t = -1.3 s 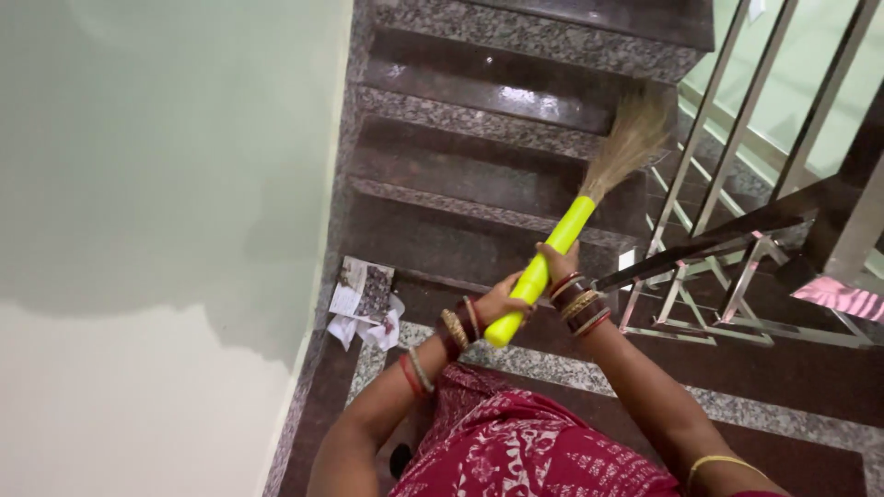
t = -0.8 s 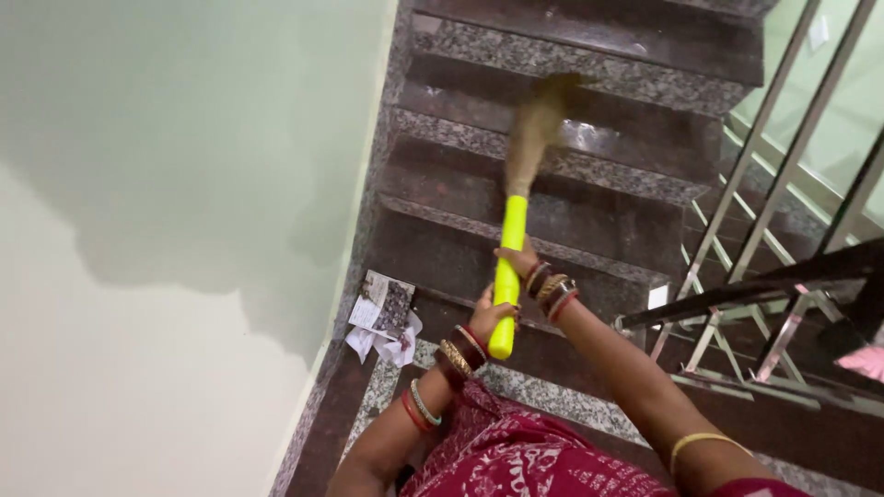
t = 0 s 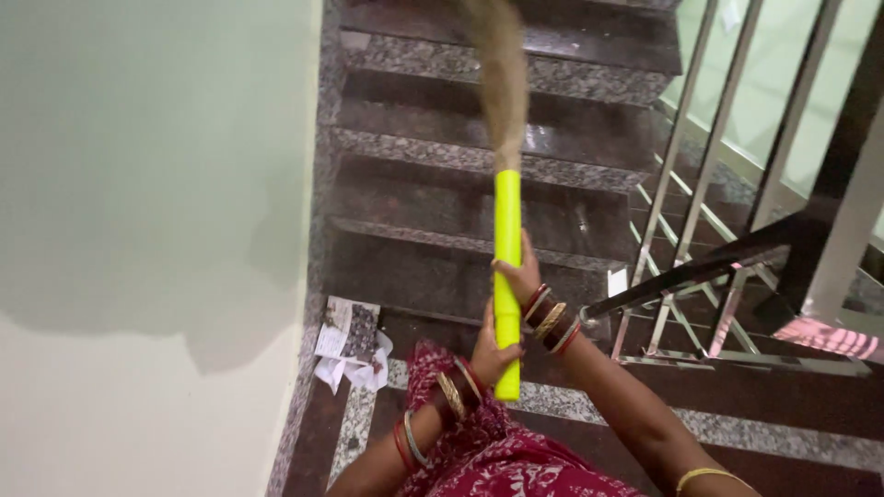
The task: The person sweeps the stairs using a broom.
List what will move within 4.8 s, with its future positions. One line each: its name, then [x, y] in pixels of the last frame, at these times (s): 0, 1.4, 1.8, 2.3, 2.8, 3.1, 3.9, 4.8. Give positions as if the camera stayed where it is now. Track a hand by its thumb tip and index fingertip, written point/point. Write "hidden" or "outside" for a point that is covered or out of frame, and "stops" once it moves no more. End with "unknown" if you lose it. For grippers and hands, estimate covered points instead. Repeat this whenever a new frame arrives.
grass broom with neon yellow handle: [508, 191] [392, 7] outside outside [370, 13] [389, 38] [401, 40] outside
left hand: [520, 348]/[497, 292] [343, 86]/[348, 74] [395, 64]/[394, 54] [439, 57]/[430, 55] [420, 102]/[394, 95] [436, 148]/[404, 136] [471, 134]/[429, 128] outside
right hand: [497, 264]/[519, 228] [377, 49]/[396, 44] [430, 45]/[444, 43] [428, 48]/[435, 53] [364, 58]/[364, 45] [390, 89]/[393, 68] [400, 94]/[398, 75] outside

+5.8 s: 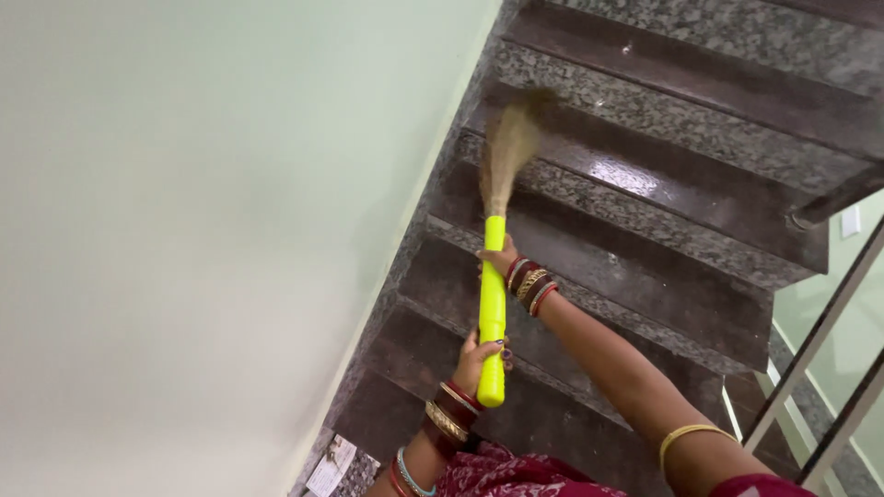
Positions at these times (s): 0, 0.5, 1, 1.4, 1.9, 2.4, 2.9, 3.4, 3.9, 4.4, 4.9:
grass broom with neon yellow handle: [495, 232] [461, 307] [482, 387] [602, 409] [549, 390] [506, 344] [604, 346] [587, 328] [534, 319] [534, 337] [567, 376]
left hand: [499, 344]/[495, 323] [472, 446]/[458, 405] outside outside/[544, 474] outside/[496, 472] outside/[491, 448] [590, 362]/[589, 357] [595, 315]/[593, 326] [549, 322]/[543, 329] [551, 347]/[535, 351] [575, 401]/[568, 399]
right hand: [477, 253]/[491, 235] [446, 336]/[463, 306] [463, 429]/[469, 409] [569, 412]/[563, 414] [513, 397]/[510, 406] [488, 361]/[481, 366] [656, 386]/[621, 390] [672, 466]/[654, 412] [590, 474]/[583, 415] [553, 448]/[581, 404] [562, 478]/[576, 446]

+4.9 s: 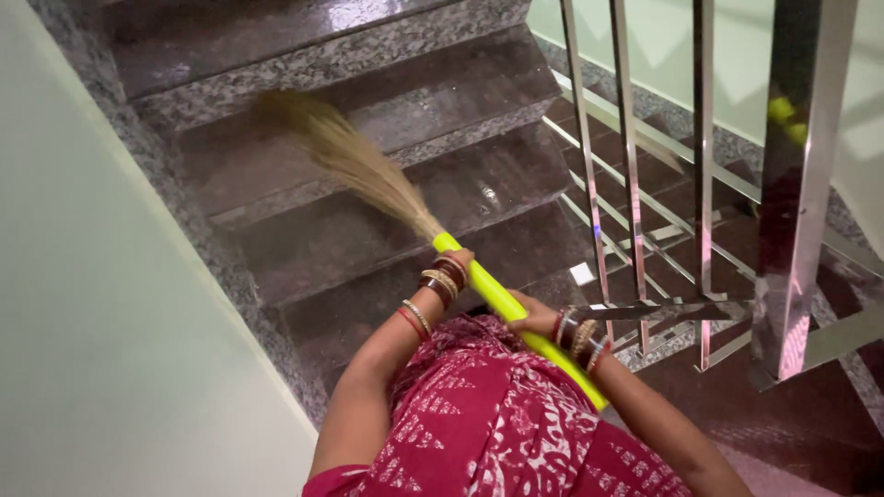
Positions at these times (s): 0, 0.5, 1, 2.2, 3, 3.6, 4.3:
grass broom with neon yellow handle: [449, 248] [504, 251] [461, 262] [397, 203] [448, 172] [352, 152] [510, 152]
left hand: [472, 257]/[466, 259] [530, 257]/[508, 252] [485, 262]/[473, 266] [445, 223]/[396, 217] [503, 216]/[444, 189] [404, 167]/[350, 158] [548, 192]/[501, 158]
right hand: [507, 331]/[498, 294] [553, 365]/[557, 306] [520, 349]/[510, 303] [461, 287]/[447, 244] [511, 290]/[503, 245] [419, 218]/[403, 209] [540, 241]/[530, 234]

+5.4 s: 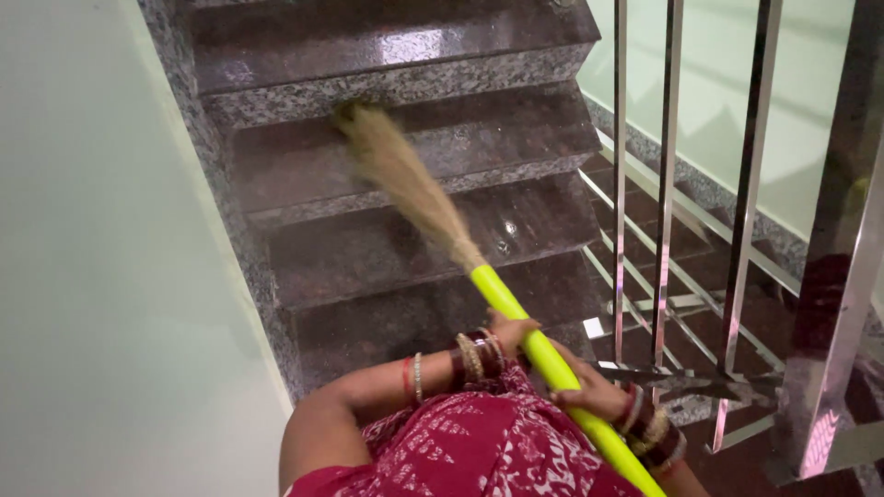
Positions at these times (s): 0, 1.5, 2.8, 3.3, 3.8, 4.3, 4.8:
grass broom with neon yellow handle: [492, 286] [466, 275] [483, 300] [491, 334] [486, 355] [483, 340] [538, 231]
left hand: [535, 321]/[519, 314] [511, 289]/[513, 293] [508, 277]/[518, 279] [523, 305]/[534, 303] [503, 326]/[518, 328] [513, 310]/[522, 313] [578, 234]/[577, 237]
right hand: [553, 400]/[543, 340] [557, 374]/[533, 313] [564, 322]/[530, 297] [599, 347]/[555, 318] [567, 354]/[533, 340] [597, 356]/[542, 325] [635, 304]/[602, 256]

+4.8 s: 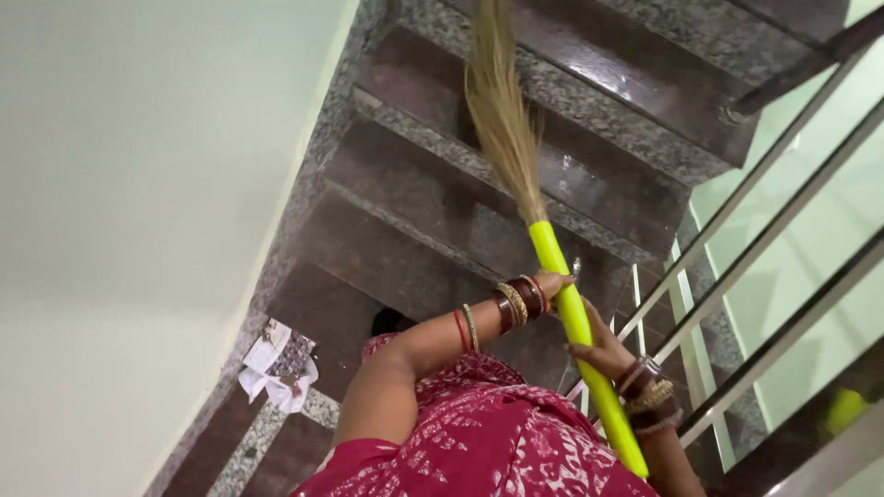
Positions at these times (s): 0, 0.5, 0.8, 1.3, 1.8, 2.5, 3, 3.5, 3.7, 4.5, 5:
grass broom with neon yellow handle: [546, 242] [508, 246] [580, 190] [720, 45] outside [815, 1] outside outside outside outside outside
left hand: [577, 274]/[575, 279] [540, 273]/[534, 276] [607, 247]/[600, 240] [717, 110]/[716, 109] [628, 10]/[614, 14] [810, 73]/[794, 79] outside/[669, 1] outside outside outside outside
right hand: [570, 351]/[578, 298] [561, 349]/[557, 293] [612, 315]/[617, 259] [683, 146]/[693, 125] [630, 4]/[621, 4] [807, 78]/[776, 81] outside outside outside outside outside

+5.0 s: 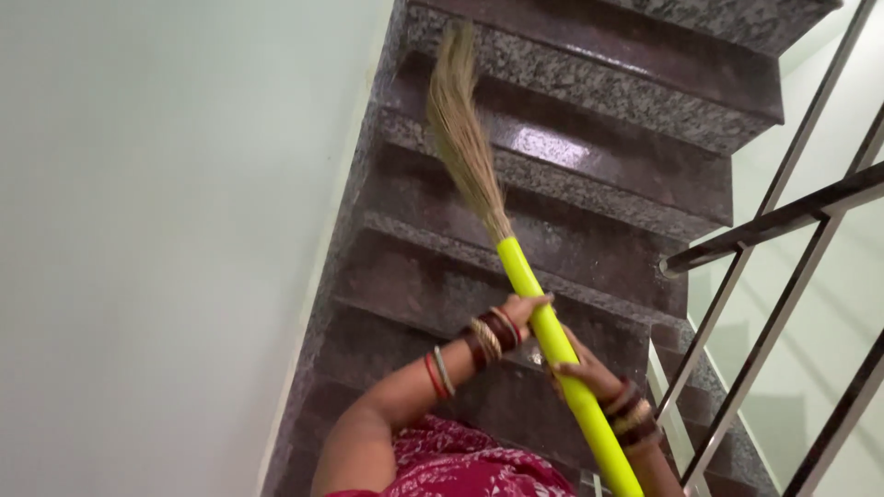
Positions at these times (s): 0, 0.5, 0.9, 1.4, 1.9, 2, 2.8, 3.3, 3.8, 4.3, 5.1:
grass broom with neon yellow handle: [515, 258] [480, 335] [541, 317] [485, 343] [577, 346] [579, 357] [538, 376] [542, 404] [464, 371] [554, 375] [640, 268]
left hand: [550, 296]/[550, 299] [520, 347]/[522, 350] [581, 343]/[581, 349] [524, 346]/[531, 353] [610, 370]/[609, 377] [610, 372]/[611, 384] [561, 408]/[555, 417] [559, 439]/[552, 450] [488, 396]/[488, 405] [566, 424]/[563, 428] [650, 310]/[648, 319]
right hand: [556, 368]/[548, 324] [543, 416]/[535, 370] [610, 426]/[593, 371] [556, 419]/[535, 373] [635, 466]/[624, 406] [625, 464]/[618, 410] outside/[570, 438] outside/[549, 467] [478, 490]/[496, 425] outside/[569, 460] [676, 359]/[685, 314]

